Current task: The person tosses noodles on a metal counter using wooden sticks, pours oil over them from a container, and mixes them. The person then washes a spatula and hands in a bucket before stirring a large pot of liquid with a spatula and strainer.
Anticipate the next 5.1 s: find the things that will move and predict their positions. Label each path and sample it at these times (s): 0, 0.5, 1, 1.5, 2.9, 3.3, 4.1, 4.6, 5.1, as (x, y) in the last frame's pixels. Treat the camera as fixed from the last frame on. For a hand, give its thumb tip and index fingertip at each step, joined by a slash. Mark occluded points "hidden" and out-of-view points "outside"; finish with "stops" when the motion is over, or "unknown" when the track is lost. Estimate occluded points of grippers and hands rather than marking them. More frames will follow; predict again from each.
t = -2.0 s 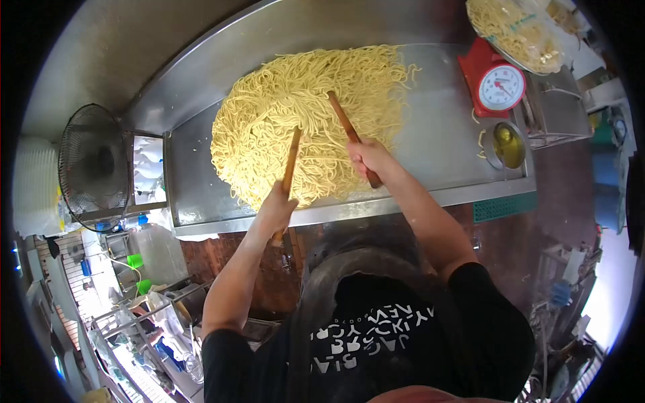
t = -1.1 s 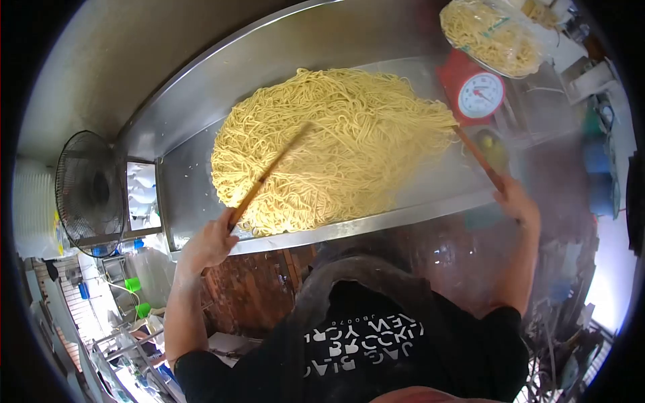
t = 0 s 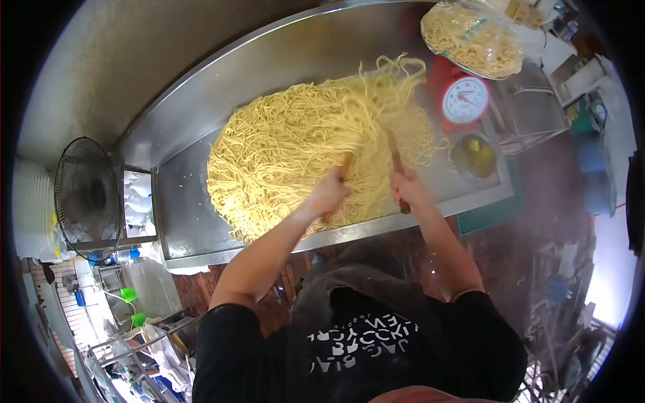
long wooden stick: (341, 177) (274, 178) (363, 190) (183, 213) (168, 258) (198, 254) (168, 288) (165, 250) (206, 212)
long wooden stick: (397, 164) (457, 175) (455, 184) (399, 141) (189, 188) (211, 237) (201, 216) (216, 218) (226, 177)
pile of yellow noodles: (314, 153) (324, 154) (312, 151) (266, 176) (182, 209) (198, 198) (163, 219) (199, 201) (205, 194)
left hand: (348, 187)/(342, 168) (242, 216)/(248, 191) (353, 205)/(358, 190) (171, 261)/(169, 239) (169, 275)/(169, 265) (204, 272)/(206, 262) (169, 320)/(168, 307) (167, 286)/(163, 270) (211, 229)/(212, 212)
right hand: (393, 166)/(394, 174) (469, 210)/(472, 200) (465, 215)/(470, 209) (477, 241)/(480, 207) (199, 201)/(199, 187) (218, 258)/(221, 248) (206, 248)/(204, 228) (234, 240)/(232, 226) (225, 192)/(230, 186)

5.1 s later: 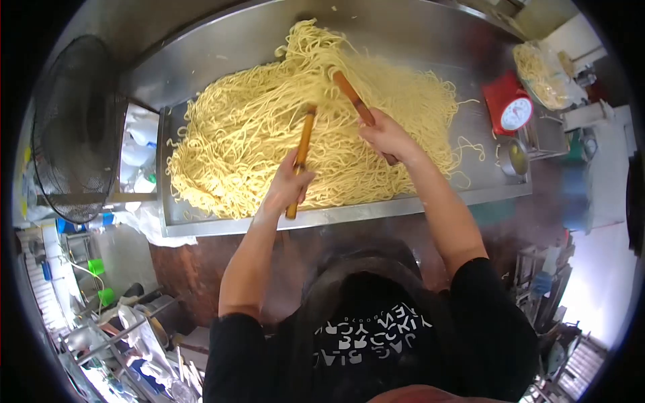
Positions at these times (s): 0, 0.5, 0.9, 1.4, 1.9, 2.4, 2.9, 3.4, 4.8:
long wooden stick: (302, 154) (296, 169) (428, 159) (433, 168) (434, 149) (459, 127) (427, 189) (489, 186) (307, 220)
long wooden stick: (365, 114) (465, 141) (472, 153) (535, 169) (547, 167) (494, 125) (517, 193) (519, 187) (451, 199)
pile of yellow noodles: (307, 131) (377, 125) (415, 127) (463, 135) (443, 133) (432, 125) (485, 129) (418, 134) (389, 145)
left hand: (312, 178)/(306, 156) (294, 204)/(285, 175) (430, 176)/(422, 160) (416, 204)/(418, 171) (434, 168)/(430, 144) (465, 138)/(456, 124) (415, 230)/(408, 205) (481, 197)/(486, 182) (304, 262)/(298, 238)
right hand: (362, 131)/(362, 126) (482, 183)/(482, 172) (469, 166)/(473, 176) (537, 178)/(537, 174) (567, 212)/(568, 202) (487, 129)/(488, 136) (527, 219)/(526, 212) (520, 208)/(521, 205) (464, 236)/(463, 223)

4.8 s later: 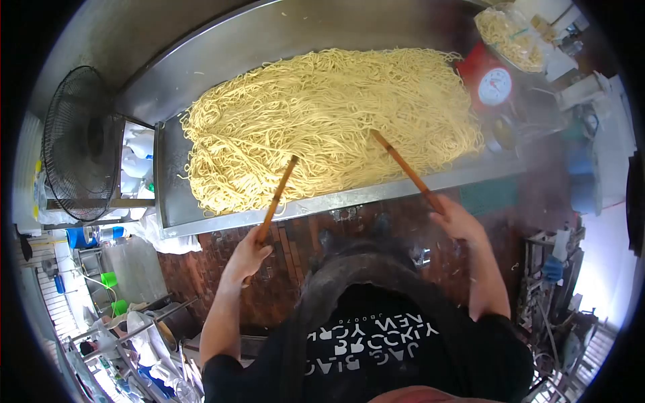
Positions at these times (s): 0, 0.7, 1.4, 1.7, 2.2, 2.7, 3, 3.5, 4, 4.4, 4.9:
long wooden stick: (272, 209) (396, 134) (323, 176) (218, 222) (215, 211) (191, 264) (191, 256) (232, 207) (232, 223) stops
long wooden stick: (413, 176) (451, 108) (509, 116) (394, 100) (235, 177) (269, 159) (232, 198) (333, 174) (338, 185) stops
pile of yellow noodles: (328, 126) (344, 120) (319, 123) (284, 137) (266, 138) (220, 162) (244, 153) (319, 123) stops
left hand: (270, 248)/(265, 226) (414, 138)/(407, 123) (319, 195)/(320, 175) (206, 276)/(201, 246) (221, 218)/(219, 210) (195, 296)/(191, 281) (196, 294)/(189, 276) (228, 228)/(225, 211) (310, 214)/(297, 194) (438, 177)/(432, 165) (496, 145)/(488, 149)
right hand: (431, 214)/(432, 200) (450, 117)/(447, 121) (562, 184)/(560, 158) (479, 144)/(463, 116) (228, 200)/(233, 199) (288, 189)/(286, 174) (233, 217)/(238, 211) (343, 203)/(344, 193) (482, 156)/(480, 159) (505, 142)/(500, 145) (506, 154)/(506, 159)

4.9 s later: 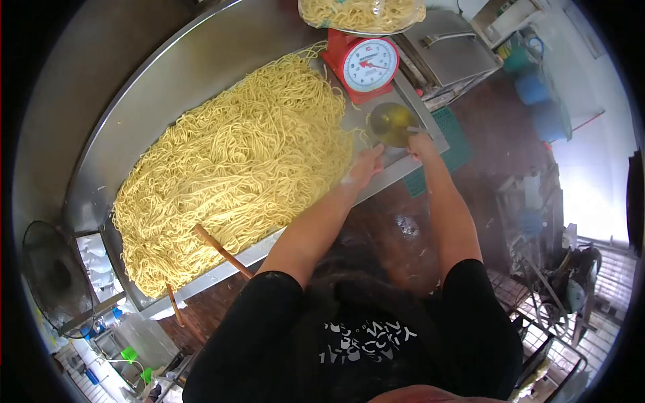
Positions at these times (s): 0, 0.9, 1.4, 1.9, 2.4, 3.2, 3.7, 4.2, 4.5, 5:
round metal oil container: (392, 125) (192, 227) (141, 314) (128, 276) (141, 230) (228, 138) (282, 154) (142, 255) (145, 296) (144, 285)
small metal ladle: (405, 125) (180, 235) (126, 308) (119, 270) (139, 232) (234, 123) (293, 156) (134, 268) (143, 304) (138, 296)
left hand: (380, 146)/(378, 150) (192, 260)/(196, 246) (148, 323)/(150, 316) (127, 285)/(131, 279) (135, 243)/(140, 236) (217, 144)/(225, 143) (270, 161)/(277, 159) (141, 263)/(147, 260) (148, 304)/(151, 303) (146, 295)/(145, 295)
right hand: (407, 145)/(409, 150) (165, 217)/(174, 217) (118, 297)/(124, 298) (116, 256)/(117, 259) (139, 224)/(141, 228) (270, 112)/(261, 115) (309, 145)/(311, 146) (138, 268)/(140, 266) (140, 298)/(146, 296) (141, 295)/(143, 292)

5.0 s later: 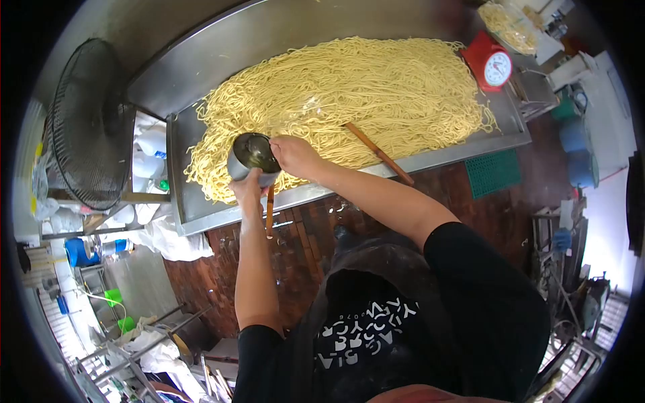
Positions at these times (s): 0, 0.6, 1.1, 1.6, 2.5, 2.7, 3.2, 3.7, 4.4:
round metal oil container: (254, 159) (368, 104) (436, 56) (436, 96) (186, 180) (181, 151) (265, 89) (485, 86) (510, 105)
small metal ladle: (262, 154) (399, 98) (473, 62) (464, 85) (188, 165) (193, 137) (268, 92) (491, 105) (519, 108)
left hand: (259, 168)/(242, 176) (373, 114)/(346, 112) (446, 71)/(419, 59) (429, 110)/(428, 111) (201, 192)/(180, 200) (194, 167)/(171, 166) (263, 104)/(265, 103) (475, 95)/(461, 90) (376, 136)/(367, 131)
right hand: (275, 151)/(276, 150) (407, 104)/(402, 101) (477, 69)/(472, 65) (469, 90)/(462, 90) (195, 152)/(203, 157) (201, 121)/(205, 131) (301, 99)/(309, 97) (487, 108)/(482, 105) (514, 119)/(511, 121)

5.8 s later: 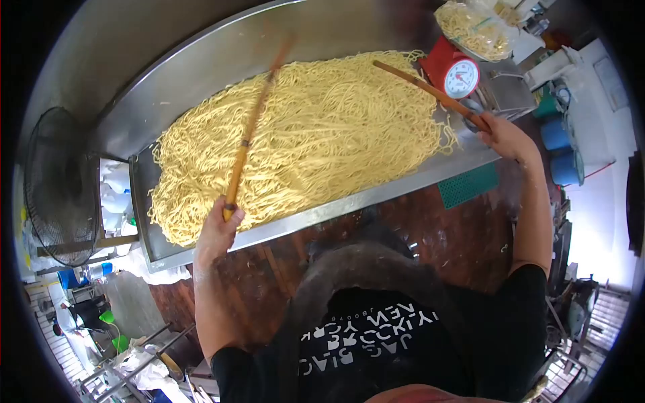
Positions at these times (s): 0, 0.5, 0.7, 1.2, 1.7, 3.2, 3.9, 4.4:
long wooden stick: (245, 146) (343, 116) (348, 131) (308, 158) (359, 143) (343, 128) (357, 157) (348, 103)
long wooden stick: (441, 97) (405, 94) (412, 117) (453, 114) (403, 129) (460, 118) (426, 148) (469, 117)
pile of yellow noodles: (297, 141) (332, 114) (329, 117) (330, 111) (320, 118) (346, 113) (324, 126) (349, 110)
left hand: (242, 212)/(234, 213) (352, 127)/(342, 125) (356, 138)/(348, 137) (301, 210)/(289, 199) (371, 152)/(359, 144) (348, 146)/(334, 128) (363, 178)/(355, 164) (361, 120)/(342, 101)
right hand: (483, 138)/(484, 126) (415, 103)/(414, 98) (418, 123)/(418, 119) (495, 148)/(488, 138) (406, 136)/(405, 136) (473, 151)/(473, 137) (433, 171)/(434, 165) (475, 136)/(474, 127)

